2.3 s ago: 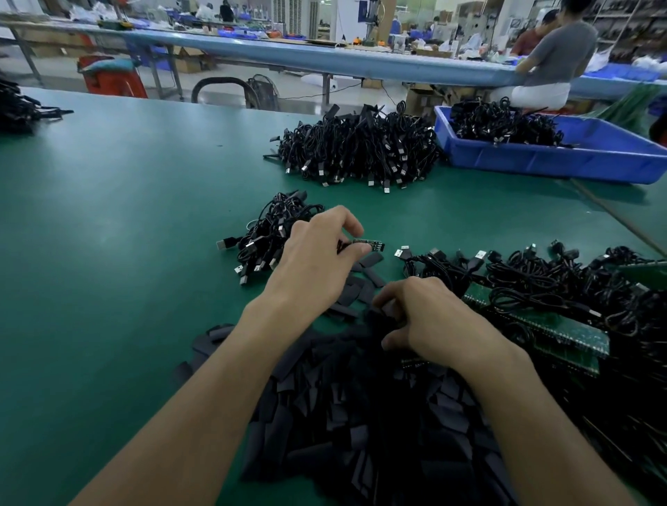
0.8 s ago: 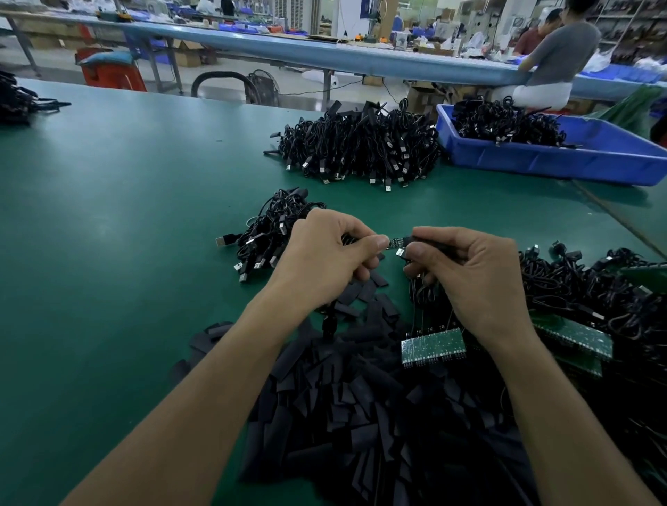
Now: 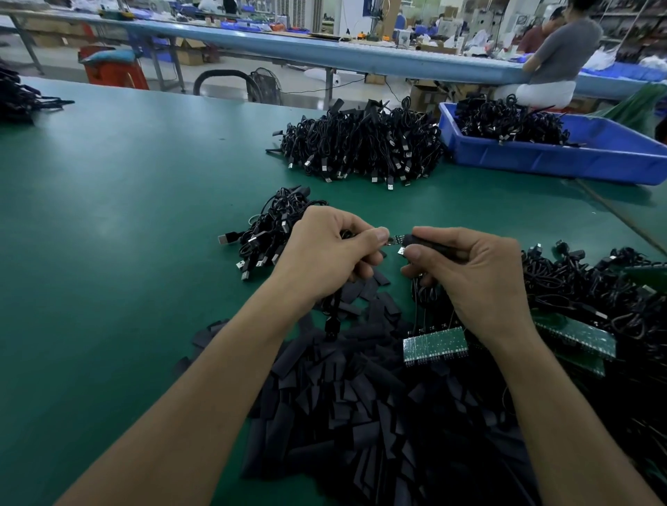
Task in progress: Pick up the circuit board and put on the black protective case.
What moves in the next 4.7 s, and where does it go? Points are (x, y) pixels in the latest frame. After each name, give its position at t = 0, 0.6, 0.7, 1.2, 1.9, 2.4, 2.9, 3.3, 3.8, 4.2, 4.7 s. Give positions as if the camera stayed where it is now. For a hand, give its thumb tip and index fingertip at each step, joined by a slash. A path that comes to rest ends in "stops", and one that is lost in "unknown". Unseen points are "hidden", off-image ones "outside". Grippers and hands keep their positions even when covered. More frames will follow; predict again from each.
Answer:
black USB cable with small circuit board: (392, 241) (365, 245) (368, 243) (366, 244) (363, 244) (364, 248) (367, 241) (365, 244) (369, 243) (370, 238) (390, 239)
black protective sleeve: (427, 243) (427, 249) (431, 248) (431, 252) (433, 253) (431, 256) (429, 252) (431, 255) (412, 233) (413, 226) (429, 213)
left hand: (382, 232)/(378, 249) (396, 256)/(395, 242) (392, 258)/(388, 236) (388, 256)/(390, 252) (390, 260)/(388, 254) (387, 265)/(381, 251) (389, 254)/(386, 252) (390, 260)/(385, 258) (388, 257)/(379, 243) (389, 249)/(375, 228) (411, 263)/(389, 228)
right hand: (406, 249)/(412, 228) (409, 253)/(406, 238) (412, 249)/(411, 236) (412, 258)/(410, 237) (411, 254)/(411, 244) (410, 261)/(407, 243) (408, 258)/(410, 233) (406, 256)/(407, 243) (419, 228)/(432, 216) (413, 229)/(430, 219) (424, 218)/(441, 188)

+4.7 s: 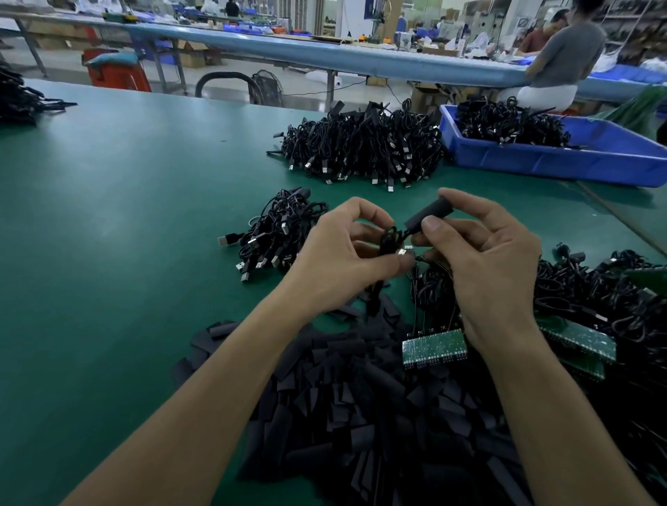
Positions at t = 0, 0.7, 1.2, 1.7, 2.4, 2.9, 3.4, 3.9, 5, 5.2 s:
black USB cable with small circuit board: (389, 241) (303, 174) hidden hidden hidden hidden hidden hidden hidden hidden
black protective sleeve: (428, 215) (318, 150) hidden hidden hidden hidden hidden hidden hidden hidden
green circuit board panel with attached cables: (435, 348) (435, 348) (429, 246) (430, 261) (432, 265) (511, 217) (426, 344) stops
black USB cable with small circuit board: hidden hidden hidden (414, 262) (418, 266) (331, 151) (360, 221) (368, 238) (394, 244) (397, 242)
left hand: (410, 265)/(388, 230) (327, 182)/(289, 162) (398, 218)/(391, 220) (417, 266)/(411, 272) (425, 271)/(423, 278) (328, 164)/(336, 166) (350, 208)/(361, 198) (362, 237)/(367, 238) (382, 245)/(387, 244) (387, 244)/(391, 245)
right hand: (423, 220)/(440, 190) (413, 385)/(382, 318) (425, 244)/(434, 252) (425, 254)/(426, 270) (432, 259)/(426, 272) (517, 199)/(524, 202) (389, 302)/(410, 308) (368, 317)/(373, 293) (421, 243)/(421, 227) (418, 245)/(419, 232)

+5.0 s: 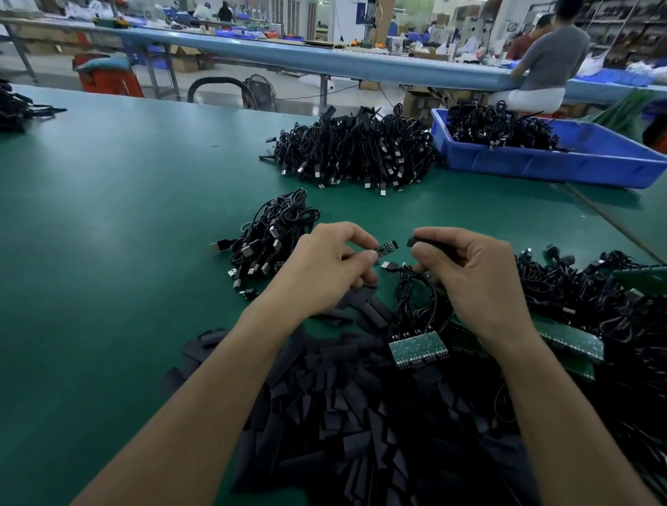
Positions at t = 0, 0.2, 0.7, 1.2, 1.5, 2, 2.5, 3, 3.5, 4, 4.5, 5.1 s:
green circuit board panel with attached cables: (419, 348) (419, 348) (419, 348) (419, 348) (419, 348) (419, 348) (419, 348) (419, 348) (419, 348) (419, 348) (412, 352) (431, 266)
black USB cable with small circuit board: (385, 249) (388, 247) (393, 246) (390, 256) (393, 264) (391, 263) (391, 264) (390, 252) (390, 252) (369, 279) (306, 199) (299, 206)
black protective sleeve: (431, 246) (429, 248) (429, 249) (428, 258) (424, 266) (422, 265) (423, 264) (412, 235) (410, 234) (437, 224) (350, 185) hidden
left hand: (373, 250)/(377, 249) (377, 249)/(382, 250) (381, 247)/(386, 252) (379, 257)/(389, 259) (389, 263)/(380, 260) (390, 261)/(378, 278) (385, 264)/(382, 278) (385, 258)/(388, 271) (390, 257)/(394, 268) (397, 304)/(391, 271) (314, 193)/(304, 181) (289, 211)/(265, 171)
right hand: (412, 248)/(411, 232) (409, 250)/(410, 237) (405, 251)/(408, 233) (405, 264)/(405, 243) (405, 272)/(398, 254) (401, 269)/(398, 250) (403, 268)/(399, 247) (410, 240)/(428, 216) (405, 240)/(424, 212) (431, 230)/(444, 207) (393, 365)/(374, 309) (400, 269)/(397, 271)

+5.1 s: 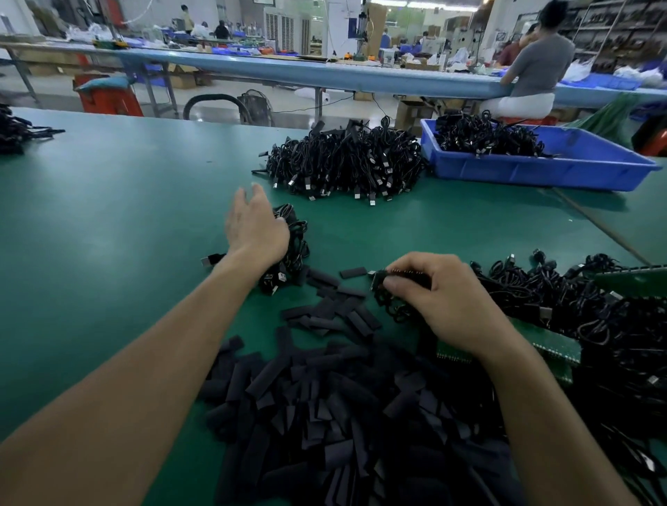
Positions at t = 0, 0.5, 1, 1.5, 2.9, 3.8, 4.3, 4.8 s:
green circuit board panel with attached cables: (404, 276) (415, 275) (415, 278) (468, 233) hidden (398, 333) stops
black USB cable with small circuit board: hidden (394, 277) (391, 296) hidden (351, 252) (370, 252) (376, 254) (376, 261)
left hand: (277, 225)/(253, 187) (394, 272)/(386, 276) (399, 269)/(403, 281) (303, 188)/(312, 192) (336, 254)/(342, 239) (357, 257)/(359, 248) (366, 258)/(368, 257) (364, 268)/(370, 264)
right hand: (382, 279)/(379, 281) (389, 280)/(401, 279) (399, 286)/(398, 286) (473, 224)/(488, 227) (332, 353)/(332, 346) (396, 257)/(395, 241) (393, 258)/(394, 241) (394, 264)/(395, 242)

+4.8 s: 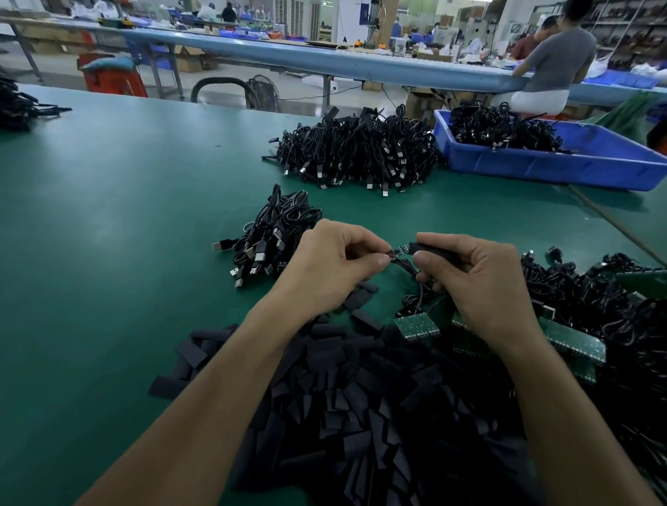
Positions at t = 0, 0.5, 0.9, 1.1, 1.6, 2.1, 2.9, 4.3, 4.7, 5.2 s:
green circuit board panel with attached cables: (417, 327) (417, 327) (417, 327) (417, 327) (417, 327) (417, 327) (417, 327) (422, 260) (418, 269) (452, 252)
black USB cable with small circuit board: (396, 251) (395, 262) (394, 263) (396, 261) (396, 262) (371, 293) (388, 263) hidden hidden hidden
black protective sleeve: (435, 252) (433, 266) (429, 267) (433, 265) (426, 259) (413, 229) (448, 217) hidden hidden hidden
black USB cable with small circuit board: hidden hidden hidden hidden hidden hidden hidden (411, 290) (410, 300) (386, 274)
left hand: (383, 258)/(389, 254) (394, 268)/(384, 261) (393, 267)/(381, 277) (389, 265)/(387, 276) (389, 269)/(392, 275) (395, 252)/(398, 261) (390, 278)/(389, 263) (417, 277)/(407, 270) (409, 285)/(404, 283) (376, 222)/(380, 227)
right hand: (414, 255)/(417, 232) (411, 272)/(407, 255) (406, 270)/(402, 251) (412, 267)/(409, 253) (405, 265)/(409, 235) (403, 243)/(429, 201) (443, 218)/(469, 190) (421, 261)/(427, 268) (419, 273)/(420, 283) (464, 231)/(465, 242)

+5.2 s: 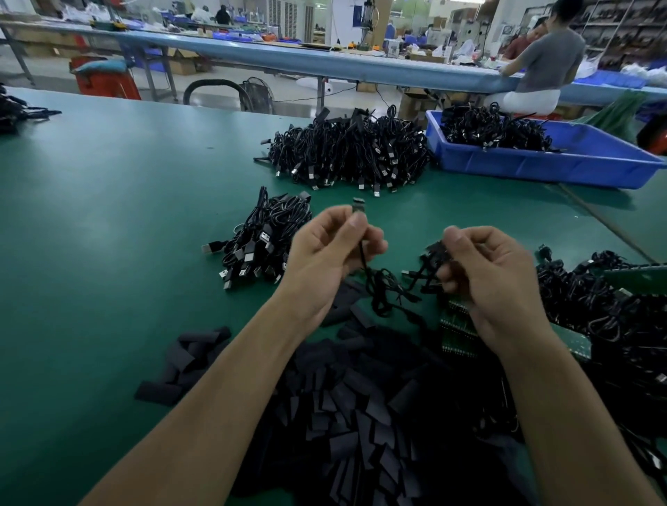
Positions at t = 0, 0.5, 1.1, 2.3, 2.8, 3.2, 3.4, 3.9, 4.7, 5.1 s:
green circuit board panel with attached cables: (439, 250) (458, 235) hidden (387, 340) stops
black USB cable with small circuit board: (373, 273) (369, 217) (358, 240) (382, 248) (384, 241) (389, 242) (389, 242) (393, 245) (389, 255) (389, 255)
black protective sleeve: hidden hidden hidden (423, 245) (424, 242) (426, 241) (424, 240) (427, 245) (422, 261) (424, 257)
left hand: (362, 222)/(367, 227) (368, 211)/(374, 210) (347, 238)/(354, 235) (370, 242)/(371, 238) (375, 238)/(377, 251) (379, 239)/(380, 251) (380, 241)/(380, 257) (386, 244)/(385, 256) (390, 258)/(382, 257) (381, 248)/(371, 270)
right hand: (450, 230)/(451, 241) (469, 235)/(466, 232) (343, 338)/(343, 324) (407, 248)/(407, 230) (415, 239)/(413, 233) (412, 236)/(415, 234) (409, 241)/(414, 227) (407, 245)/(413, 233) (402, 265)/(397, 250) (402, 257)/(404, 247)

